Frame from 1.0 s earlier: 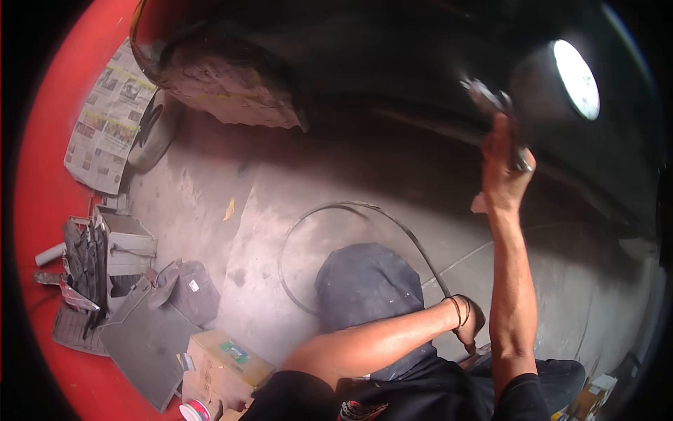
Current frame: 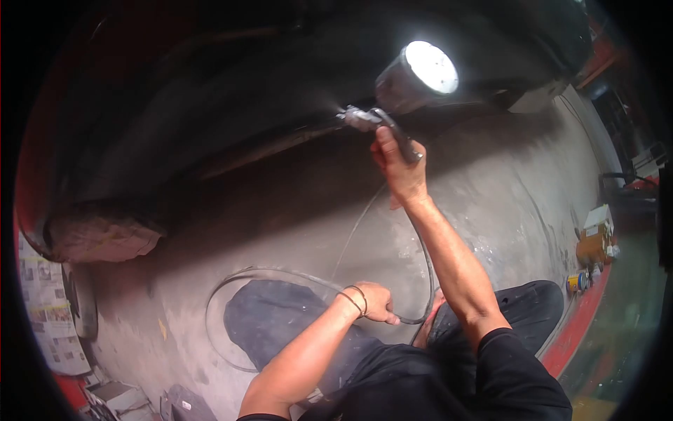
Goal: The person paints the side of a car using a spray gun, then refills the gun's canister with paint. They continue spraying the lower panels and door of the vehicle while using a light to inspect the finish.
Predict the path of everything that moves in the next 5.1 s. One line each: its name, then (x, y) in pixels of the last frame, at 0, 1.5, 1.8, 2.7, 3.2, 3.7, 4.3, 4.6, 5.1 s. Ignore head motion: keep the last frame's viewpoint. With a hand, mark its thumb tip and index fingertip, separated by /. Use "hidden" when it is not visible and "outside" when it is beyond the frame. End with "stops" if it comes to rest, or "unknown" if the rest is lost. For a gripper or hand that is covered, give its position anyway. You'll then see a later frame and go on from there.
metal paint spray gun with canister: (387, 111) (236, 147) (147, 182) (340, 126) (511, 118) (458, 120) (198, 162) (166, 214) (317, 129)
dark air hose: (328, 285) (289, 280) (272, 279) (320, 287) (340, 280) (327, 281) (290, 290) (279, 299) (314, 293)
left hand: (398, 322)/(384, 315) (373, 338)/(363, 329) (374, 341)/(378, 314) (400, 330)/(384, 322) (415, 323)/(405, 316) (405, 332)/(397, 324) (376, 343)/(370, 336) (371, 334)/(373, 324) (392, 336)/(382, 328)
right hand: (377, 132)/(372, 142) (231, 164)/(246, 184) (144, 204)/(165, 212) (327, 148)/(329, 156) (501, 118)/(490, 135) (445, 126)/(438, 142) (190, 187)/(211, 198) (170, 234)/(193, 235) (300, 145)/(305, 169)

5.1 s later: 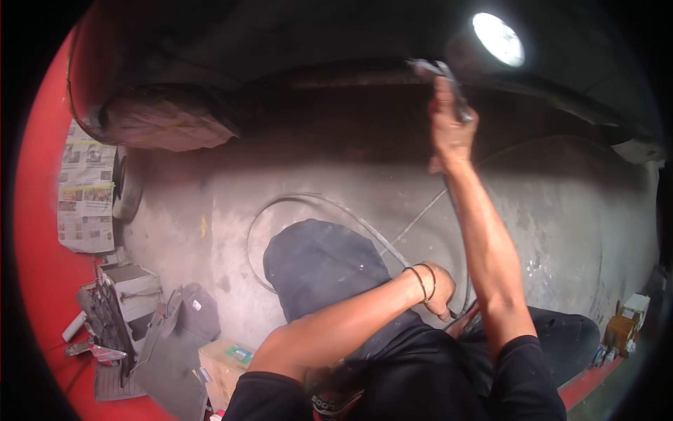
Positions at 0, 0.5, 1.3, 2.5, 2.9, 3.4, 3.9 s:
metal paint spray gun with canister: (457, 72) (628, 166) (466, 70) (438, 96) (568, 123) (609, 169) (543, 131)
dark air hose: (384, 242) (420, 242) (380, 238) (361, 257) (396, 253) (410, 252) (379, 256)
left hand: (442, 319)/(434, 307) (467, 323)/(463, 308) (430, 331)/(428, 316) (417, 340)/(415, 325) (446, 334)/(446, 319) (466, 335)/(463, 320) (432, 340)/(441, 332)
right hand: (435, 80)/(429, 108) (616, 162)/(614, 160) (446, 78)/(448, 110) (425, 101)/(420, 124) (559, 122)/(547, 132) (606, 161)/(588, 163) (535, 130)/(519, 141)

